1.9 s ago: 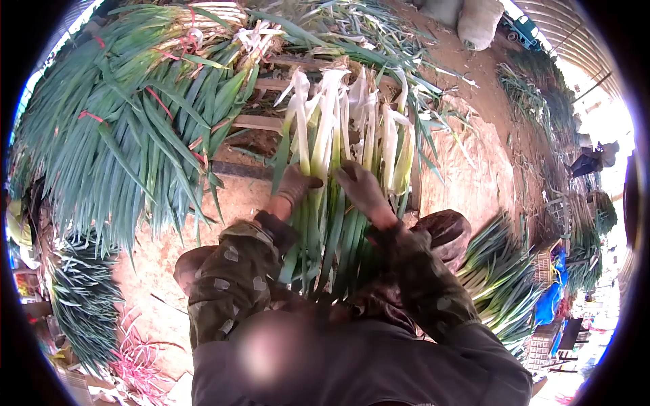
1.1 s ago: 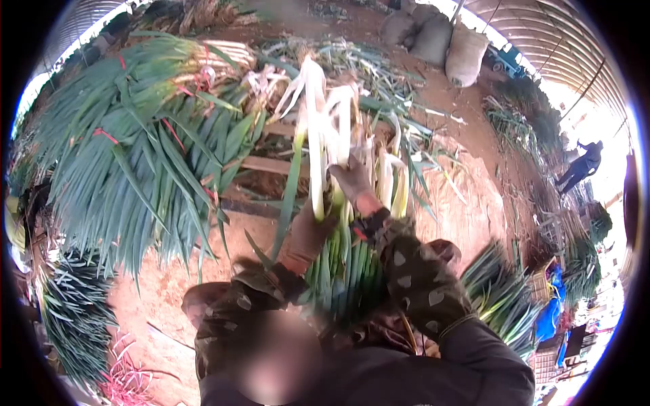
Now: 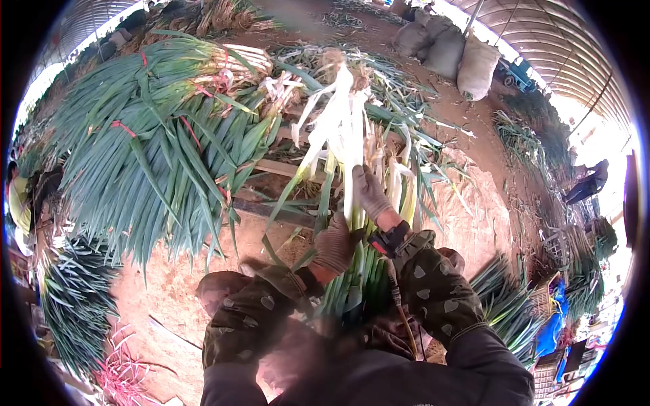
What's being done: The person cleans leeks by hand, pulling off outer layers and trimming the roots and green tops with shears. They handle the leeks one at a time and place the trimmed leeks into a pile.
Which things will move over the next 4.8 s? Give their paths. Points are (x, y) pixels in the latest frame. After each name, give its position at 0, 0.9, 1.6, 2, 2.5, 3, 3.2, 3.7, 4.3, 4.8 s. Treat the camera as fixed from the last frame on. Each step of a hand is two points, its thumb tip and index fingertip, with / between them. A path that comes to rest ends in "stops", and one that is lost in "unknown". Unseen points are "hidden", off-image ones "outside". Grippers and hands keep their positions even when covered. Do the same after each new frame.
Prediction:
bunch of three leeks: (352, 183) (346, 210) (382, 207) (378, 220) (415, 232) (422, 232) (416, 233) (432, 244) (448, 230) (445, 229)
loose outer leek leaves: hidden hidden (299, 156) (331, 187) (240, 108) (358, 233) (349, 241) (256, 108) (322, 165) hidden
left hand: (364, 232)/(340, 217) (314, 140)/(308, 133) (288, 46)/(289, 48) (351, 119)/(348, 118) (299, 42)/(295, 37) (371, 198)/(370, 191) (353, 176)/(361, 176) (279, 71)/(283, 58) (374, 61)/(364, 35) (467, 213)/(443, 175)
right hand: (346, 171)/(354, 163) (342, 241)/(345, 201) (373, 239)/(373, 234) (368, 258)/(369, 250) (399, 249)/(397, 245) (410, 253)/(403, 219) (405, 253)/(395, 221) (416, 256)/(416, 236) (437, 236)/(436, 224) (430, 235)/(429, 227)

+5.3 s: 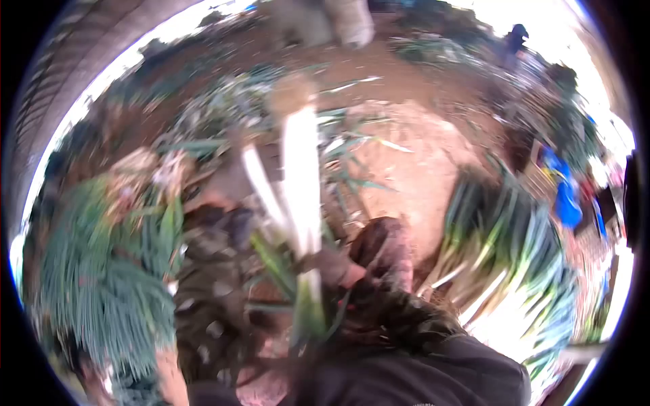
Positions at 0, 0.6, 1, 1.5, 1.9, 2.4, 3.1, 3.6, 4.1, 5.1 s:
bunch of three leeks: (306, 228) (252, 238) (276, 210) (213, 165) (367, 200) (549, 247) hidden hidden hidden hidden
bunch of slender leeks: hidden hidden hidden hidden hidden hidden (252, 233) (252, 233) (234, 248) (228, 257)
left hand: (250, 148)/(288, 140) (187, 102)/(172, 86) (245, 230)/(238, 204) (236, 185)/(232, 169) (376, 231)/(381, 200) (357, 175)/(363, 136) (265, 260)/(254, 254) (263, 246)/(259, 242) (243, 262)/(234, 257) (230, 260)/(229, 263)
right hand: (301, 270)/(291, 264) (268, 269)/(265, 257) (267, 241)/(272, 227) (279, 195)/(268, 149) (414, 149)/(414, 142) (528, 290)/(535, 296) (495, 308)/(496, 311) (287, 243)/(286, 237) (258, 242)/(265, 234) (241, 238)/(245, 236)

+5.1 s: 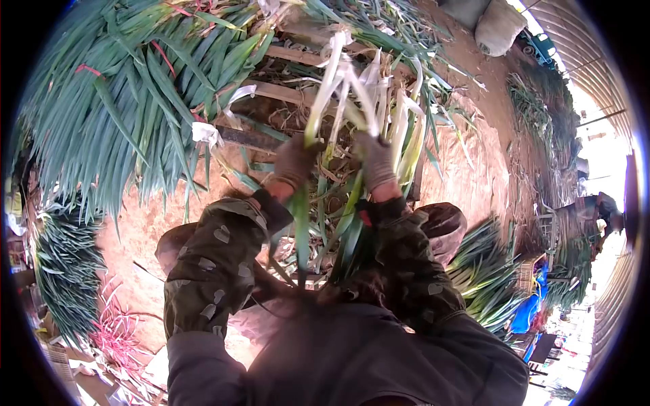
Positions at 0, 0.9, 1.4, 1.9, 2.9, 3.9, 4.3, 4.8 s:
bunch of slender leeks: (311, 137) (347, 151) (363, 146) (350, 169) (353, 193) (400, 170) (400, 182) (375, 177)
left hand: (322, 146)/(311, 146) (347, 188)/(338, 171) (352, 169)/(353, 151) (319, 75)/(312, 28) (278, 22)/(280, 26) (428, 86)/(409, 71) outside (408, 87)/(403, 82)
right hand: (359, 133)/(357, 133) (353, 129)/(350, 126) (365, 146)/(360, 144) (358, 173)/(349, 170) (368, 221)/(362, 215) (406, 183)/(397, 181) (411, 193)/(394, 194) (418, 164)/(400, 160)

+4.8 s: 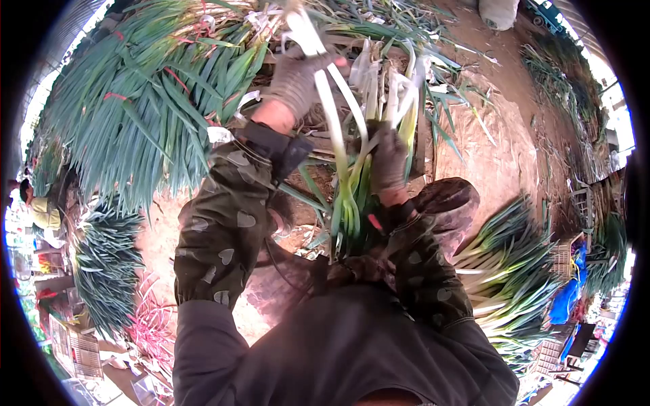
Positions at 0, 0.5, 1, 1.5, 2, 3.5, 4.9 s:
bunch of slender leeks: (343, 142) (233, 116) (330, 136) (570, 144) hidden hidden hidden
long white leek: hidden (373, 123) (373, 123) (373, 123) (373, 123) (357, 121) (357, 156)
left hand: (334, 54)/(337, 53) (183, 32)/(187, 27) (360, 87)/(360, 62) (317, 29)/(310, 2) (359, 171)/(356, 165) (351, 158)/(352, 147) (318, 76)/(289, 44)
right hand: (386, 125)/(370, 125) (403, 120)/(401, 114) (327, 60)/(296, 37) (598, 246)/(608, 237) (459, 356)/(451, 353) (353, 122)/(352, 123) (349, 179)/(345, 167)

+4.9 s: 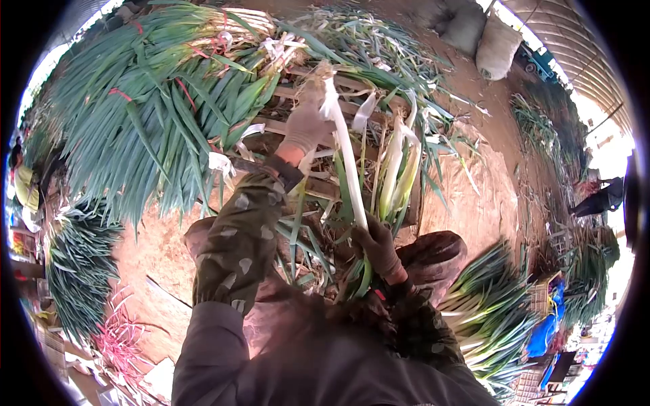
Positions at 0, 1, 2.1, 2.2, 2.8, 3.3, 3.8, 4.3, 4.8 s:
long white leek: (356, 203) (358, 209) (367, 205) (354, 213) (380, 178) (404, 166) (515, 334) hidden hidden
thin leek: hidden (383, 188) (383, 188) (383, 188) (383, 188) (383, 188) (383, 188) (373, 205) (366, 225)
left hand: (337, 123)/(313, 85) (328, 109)/(324, 100) (378, 121)/(370, 123) (362, 102)/(357, 98) (342, 129)/(332, 126) (461, 198)/(449, 189) (396, 171)/(389, 177) (380, 184)/(377, 182) (361, 216)/(353, 213)
right hand: (356, 229)/(352, 216) (364, 253)/(364, 238) (376, 241)/(369, 235) (366, 250)/(361, 237) (385, 210)/(384, 201) (481, 190)/(502, 151) (487, 351)/(486, 355) (498, 298)/(499, 294) (361, 202)/(355, 200)

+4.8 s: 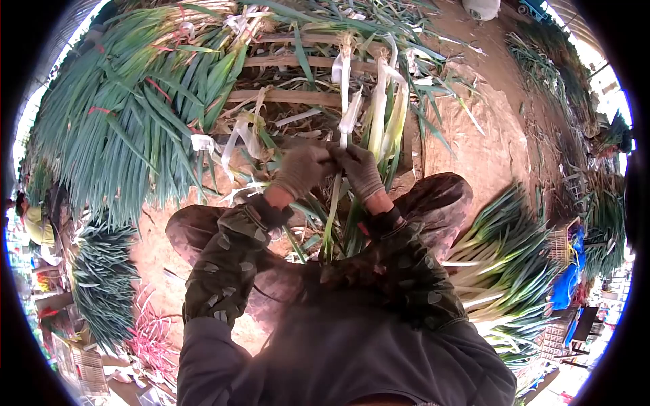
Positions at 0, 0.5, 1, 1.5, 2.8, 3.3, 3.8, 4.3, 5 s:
thin leek: (339, 173) (337, 160) (388, 172) (365, 171) (535, 169) hidden hidden hidden hidden
thick leek with loose skin: (376, 137) (376, 137) (376, 137) (376, 137) (376, 137) (373, 134) (350, 148) (346, 147) (320, 142)
left hand: (338, 165)/(330, 163) (338, 131)/(328, 127) (194, 66)/(178, 77) (336, 105)/(334, 100) (388, 47)/(384, 22) (373, 119)/(368, 113) (351, 143)/(349, 132) (324, 111)/(314, 96) (311, 98)/(304, 95)
right hand: (336, 150)/(331, 150) (333, 162)/(329, 168) (395, 193)/(382, 201) (375, 184)/(366, 197) (542, 272)/(547, 263) (500, 281)/(507, 279) (348, 125)/(343, 116) (342, 144)/(333, 138) (321, 141)/(325, 138)

